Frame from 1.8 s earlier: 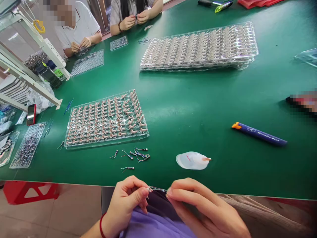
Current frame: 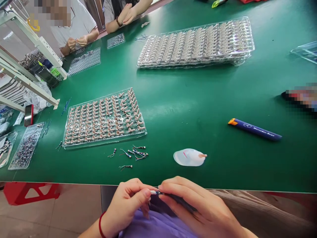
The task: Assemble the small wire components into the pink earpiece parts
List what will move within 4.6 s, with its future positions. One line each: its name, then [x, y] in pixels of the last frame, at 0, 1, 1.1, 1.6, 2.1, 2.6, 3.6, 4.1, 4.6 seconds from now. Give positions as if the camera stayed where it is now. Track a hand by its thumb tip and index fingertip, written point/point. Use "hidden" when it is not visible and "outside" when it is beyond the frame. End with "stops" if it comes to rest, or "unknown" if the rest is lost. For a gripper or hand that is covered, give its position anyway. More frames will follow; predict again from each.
translucent glue bottle with needle tip: [189, 157] [189, 157] [189, 157] [189, 157] [189, 157] [186, 194] [186, 199] [194, 175] [187, 160]
pale pink earpiece shell: [153, 192] [156, 199] [157, 199] [156, 199] [145, 177] [144, 175] [145, 175] [144, 175] [148, 200]
small wire component: [158, 192] [161, 199] [162, 199] hidden hidden hidden hidden hidden hidden
left hand: [151, 190]/[159, 200] [157, 200]/[159, 205] [157, 201]/[160, 206] [158, 202]/[162, 207] [140, 180]/[146, 178] [142, 179]/[145, 176] [142, 178]/[146, 176] [141, 180]/[146, 178] [150, 197]/[147, 201]
right hand: [167, 194]/[159, 193] [164, 197]/[161, 201] [163, 198]/[160, 202] [162, 197]/[158, 202] [182, 166]/[196, 147] [184, 197]/[180, 181] [181, 203]/[176, 185] [189, 182]/[188, 166] unknown

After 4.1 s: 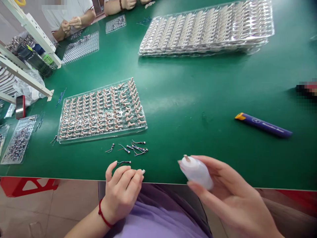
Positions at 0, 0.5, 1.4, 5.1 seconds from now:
translucent glue bottle with needle tip: [196, 172] [187, 156] stops
pale pink earpiece shell: [143, 172] [146, 197] [146, 190] hidden
left hand: [140, 176]/[144, 174] [148, 194]/[145, 197] [147, 189]/[147, 194] [121, 96]/[118, 102]

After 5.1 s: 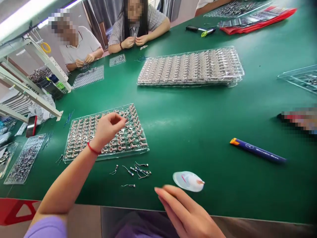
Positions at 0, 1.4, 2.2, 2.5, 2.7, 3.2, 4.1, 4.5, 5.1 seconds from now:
pale pink earpiece shell: [126, 121] [145, 207] [149, 213] [151, 216] [155, 220] [158, 225] [159, 230] stops
small wire component: [134, 170] [156, 209] [157, 216] [158, 217] [159, 220] [162, 225] [163, 231] stops
left hand: [126, 121]/[123, 126] [144, 213]/[142, 209] [148, 216]/[147, 209] [155, 223]/[152, 218] [157, 223]/[153, 222] [160, 227]/[152, 229] [163, 232]/[155, 234] stops
right hand: [166, 197]/[153, 186] [174, 213]/[166, 215] [170, 219]/[163, 223] [171, 221]/[164, 226] [169, 222]/[164, 227] [164, 222]/[161, 226] [165, 228]/[165, 235] [167, 229]/[166, 237] [171, 231]/outside

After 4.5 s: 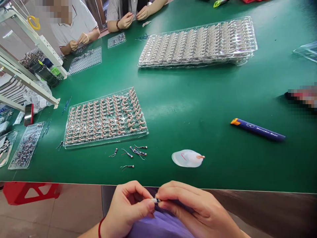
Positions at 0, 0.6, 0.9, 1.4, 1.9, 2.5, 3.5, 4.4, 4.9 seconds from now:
pale pink earpiece shell: [154, 200] [155, 201] [154, 202] [158, 201] [160, 204] [162, 210] [160, 207] hidden hidden
small wire component: [158, 200] [159, 201] [158, 201] [162, 202] [163, 205] [167, 211] [169, 208] stops
left hand: [157, 204]/[151, 205] [156, 204]/[151, 205] [156, 203]/[152, 205] [158, 201]/[156, 205] [159, 202]/[157, 207] [160, 206]/[161, 211] [164, 213]/[165, 206] [161, 209]/[171, 208] [161, 208]/[171, 205]
right hand: [162, 199]/[160, 206] [165, 200]/[158, 206] [166, 200]/[160, 209] [175, 201]/[169, 216] [178, 203]/[169, 218] [185, 210]/[171, 227] [180, 211]/[176, 217] [174, 206]/[175, 213] [175, 207]/[175, 214]

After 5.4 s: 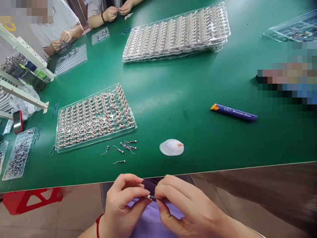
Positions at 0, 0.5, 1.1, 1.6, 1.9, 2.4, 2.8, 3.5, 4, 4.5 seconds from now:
translucent glue bottle with needle tip: [172, 147] [172, 147] [172, 147] [172, 147] [172, 147] [172, 147] [172, 147] [172, 147] [169, 181] [170, 189]
pale pink earpiece shell: [149, 196] [152, 198] [150, 196] [151, 197] [150, 198] [151, 199] [149, 195] [134, 174] [133, 170] [134, 171]
left hand: [147, 197]/[150, 196] [149, 200]/[155, 196] [148, 198]/[152, 196] [149, 199]/[154, 196] [151, 201]/[153, 198] [155, 204]/[153, 204] [153, 199]/[150, 199] [132, 178]/[134, 176] [131, 173]/[133, 172] [131, 173]/[133, 171]
right hand: [163, 195]/[161, 209] [161, 196]/[158, 208] [161, 195]/[155, 200] [161, 196]/[153, 203] [161, 196]/[150, 200] [158, 195]/[151, 201] [156, 192]/[151, 194] [171, 161]/[192, 141] [169, 185]/[164, 167] [170, 194]/[162, 177]

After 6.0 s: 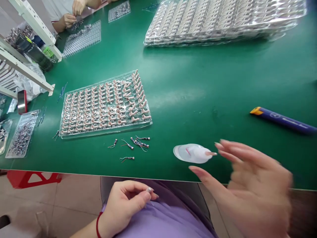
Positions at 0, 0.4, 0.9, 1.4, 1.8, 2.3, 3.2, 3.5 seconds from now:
pale pink earpiece shell: [150, 190] [157, 201] [161, 206] [161, 204] [164, 207] [164, 209] [157, 196] [151, 191]
left hand: [153, 193]/[154, 194] [161, 204]/[165, 208] [166, 211]/[170, 214] [162, 209]/[167, 207] [163, 213]/[170, 207] [160, 212]/[170, 210] [161, 203]/[158, 198] [151, 187]/[151, 190]
right hand: [195, 169]/[224, 150] [169, 199]/[156, 199] [172, 207]/[162, 210] [169, 203]/[170, 198] [168, 203]/[174, 209] [166, 205]/[174, 212] [171, 198]/[174, 202] [175, 191]/[171, 193]

